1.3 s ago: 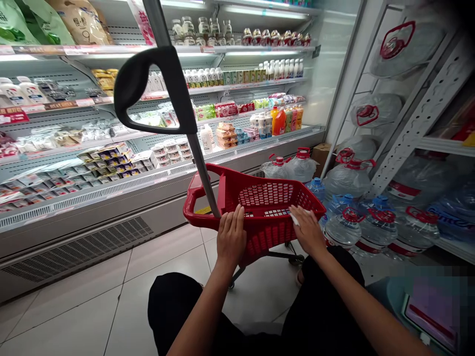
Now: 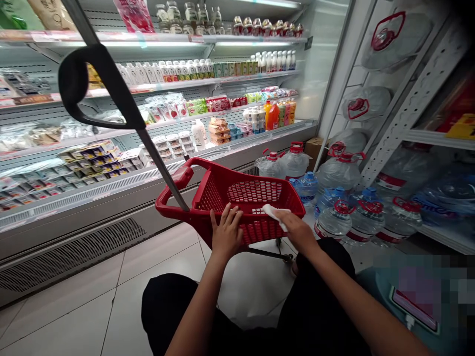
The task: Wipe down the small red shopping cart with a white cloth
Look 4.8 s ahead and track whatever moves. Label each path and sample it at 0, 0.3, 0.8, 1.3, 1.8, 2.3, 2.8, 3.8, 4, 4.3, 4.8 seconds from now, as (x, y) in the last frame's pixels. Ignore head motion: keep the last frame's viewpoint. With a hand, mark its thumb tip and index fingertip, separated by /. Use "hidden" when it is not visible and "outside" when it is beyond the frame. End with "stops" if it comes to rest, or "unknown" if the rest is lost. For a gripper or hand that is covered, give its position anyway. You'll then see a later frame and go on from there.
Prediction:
small red shopping cart: (236, 203) (234, 200) (233, 202) (237, 197) (240, 205) (250, 201) (242, 204) (230, 209) stops
white cloth: (273, 214) (294, 209) (272, 213) (270, 226) (278, 220) (265, 239) (262, 217) (246, 202) (232, 215) (260, 195) (250, 203)
left hand: (238, 226)/(243, 212) (255, 220)/(257, 208) (249, 224)/(254, 211) (247, 216)/(245, 206) (230, 223)/(231, 217) (263, 244)/(261, 229) (234, 235)/(235, 222) (213, 241)/(201, 222) (232, 234)/(221, 214) (229, 234)/(223, 215) (249, 227)/(243, 208)
right hand: (288, 224)/(273, 210) (301, 222)/(292, 200) (279, 228)/(264, 212) (284, 239)/(266, 223) (297, 230)/(280, 222) (281, 249)/(265, 243) (274, 225)/(260, 218) (263, 213)/(247, 204) (247, 227)/(231, 219) (282, 207)/(264, 199) (265, 213)/(248, 205)

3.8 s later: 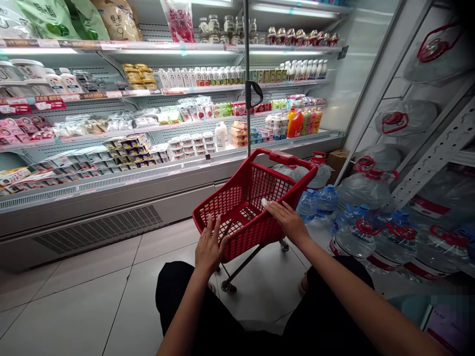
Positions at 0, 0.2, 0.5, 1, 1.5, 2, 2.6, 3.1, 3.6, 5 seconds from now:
small red shopping cart: (249, 208) (250, 207) (252, 208) (250, 207) (248, 208) (247, 208) (246, 202) (250, 198) (248, 204) (247, 199)
white cloth: (265, 204) (250, 214) (280, 198) (269, 205) (305, 180) (307, 176) (276, 193) (252, 219) (270, 196) (274, 239)
left hand: (229, 235)/(220, 216) (248, 232)/(239, 211) (245, 231)/(241, 212) (265, 227)/(261, 209) (265, 231)/(262, 210) (266, 232)/(262, 210) (256, 239)/(254, 219) (251, 236)/(246, 215) (242, 251)/(240, 222) (269, 240)/(266, 220)
right hand: (281, 217)/(266, 205) (263, 228)/(250, 217) (302, 213)/(285, 202) (283, 217)/(267, 206) (318, 196)/(301, 181) (326, 189)/(309, 176) (292, 205)/(277, 194) (261, 232)/(246, 222) (286, 209)/(269, 197) (282, 258)/(271, 235)

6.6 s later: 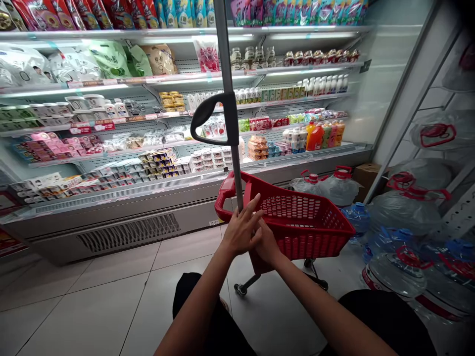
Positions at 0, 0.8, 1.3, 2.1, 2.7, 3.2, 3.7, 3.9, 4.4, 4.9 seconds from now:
small red shopping cart: (286, 220) (285, 225) (277, 224) (259, 218) (257, 216) (264, 220) (273, 224) (276, 224) (279, 223) (272, 216)
white cloth: hidden (258, 219) (240, 208) (219, 197) (210, 206) (233, 189) (245, 200) (250, 205) (267, 222) (281, 222)
left hand: (260, 228)/(266, 211) (252, 223)/(245, 202) (253, 229)/(245, 205) (231, 213)/(222, 202) (232, 214)/(222, 196) (249, 237)/(235, 200) (247, 223)/(245, 200) (252, 222)/(249, 198) (259, 221)/(252, 195) (259, 220)/(251, 194)
right hand: (252, 228)/(245, 212) (266, 223)/(253, 211) (235, 218)/(225, 213) (229, 204)/(217, 200) (223, 217)/(212, 212) (237, 201)/(228, 194) (237, 224)/(226, 220) (256, 233)/(241, 224) (276, 246)/(266, 226) (287, 245)/(273, 228)

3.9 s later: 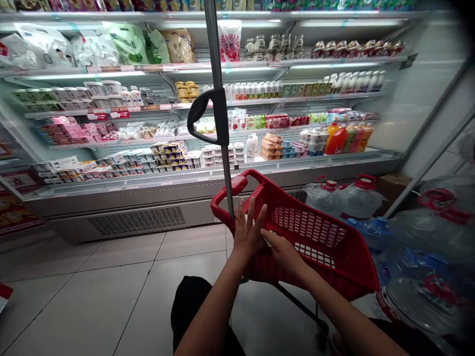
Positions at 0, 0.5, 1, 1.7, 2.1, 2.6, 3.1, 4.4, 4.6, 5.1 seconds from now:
small red shopping cart: (293, 237) (297, 236) (288, 228) (292, 231) (297, 237) (295, 237) (292, 232) (287, 226) (290, 227) (291, 227)
white cloth: (263, 211) (282, 233) (298, 235) (275, 239) (273, 243) (328, 280) (291, 256) (314, 290) (304, 275) (301, 280)
left hand: (265, 230)/(266, 206) (273, 230)/(268, 202) (273, 229)/(267, 199) (266, 233)/(269, 204) (267, 233)/(271, 207) (260, 223)/(263, 205) (284, 241)/(287, 228) (285, 239)/(284, 228) (271, 232)/(273, 222) (301, 268)/(301, 250)
right hand: (269, 244)/(253, 231) (290, 261)/(282, 239) (303, 261)/(288, 241) (282, 253)/(276, 231) (281, 247)/(267, 234) (339, 285)/(319, 271) (298, 260)/(285, 248) (327, 300)/(305, 286) (338, 295)/(311, 278) (317, 293)/(299, 283)

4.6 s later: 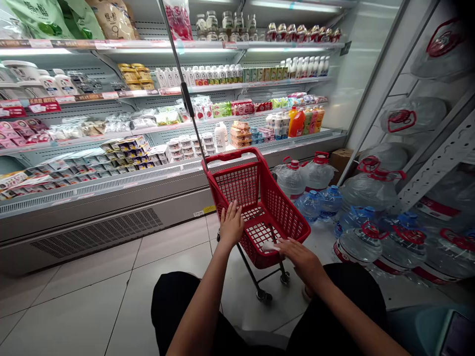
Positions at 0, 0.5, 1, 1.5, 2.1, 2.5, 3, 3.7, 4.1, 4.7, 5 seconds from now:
small red shopping cart: (256, 208) (257, 207) (254, 211) (257, 213) (269, 213) (272, 213) (268, 216) (266, 216) (263, 214) (258, 212) (258, 212)
white cloth: (270, 246) (268, 251) (265, 254) (278, 227) (293, 217) (268, 235) (311, 206) (328, 198) (277, 220) (270, 218) (300, 198)
left hand: (241, 216)/(242, 206) (267, 241)/(266, 226) (255, 242)/(256, 227) (239, 237)/(241, 224) (237, 236)/(234, 224) (260, 241)/(260, 232) (244, 239)/(247, 228) (262, 239)/(263, 225) (260, 237)/(259, 223) (264, 238)/(261, 221) (266, 239)/(262, 221)
right hand: (297, 256)/(276, 248) (281, 259)/(267, 254) (275, 268)/(261, 264) (279, 236)/(266, 230) (302, 230)/(284, 218) (276, 246)/(261, 234) (324, 224)/(309, 207) (338, 218)/(322, 198) (292, 238)/(272, 224) (282, 234)/(265, 220) (310, 218)/(293, 203)

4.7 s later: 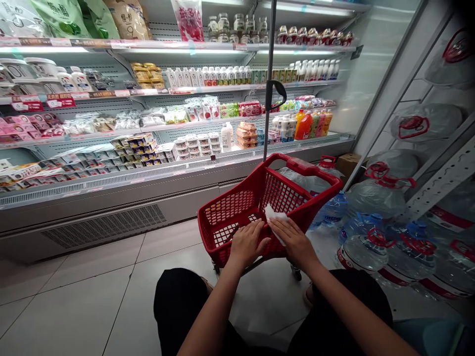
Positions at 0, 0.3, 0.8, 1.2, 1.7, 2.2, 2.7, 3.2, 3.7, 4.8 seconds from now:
small red shopping cart: (263, 213) (263, 212) (263, 212) (260, 206) (254, 207) (249, 205) (250, 203) (255, 205) (262, 202) (263, 210)
white cloth: (275, 219) (306, 201) (303, 200) (267, 216) (280, 202) (261, 239) (277, 232) (282, 234) (285, 244) (299, 226)
left hand: (269, 238)/(265, 222) (270, 239)/(267, 222) (250, 239)/(251, 225) (251, 240)/(249, 224) (245, 256)/(246, 235) (251, 249)/(248, 232) (252, 247)/(251, 235) (266, 253)/(263, 230) (285, 249)/(276, 230) (246, 221)/(251, 206)
right hand: (287, 235)/(270, 221) (316, 221)/(299, 205) (314, 220)/(296, 205) (278, 232)/(261, 219) (291, 217)/(273, 205) (275, 256)/(253, 245) (296, 259)/(275, 236) (300, 259)/(282, 237) (296, 270)/(284, 242) (301, 245)/(295, 224)

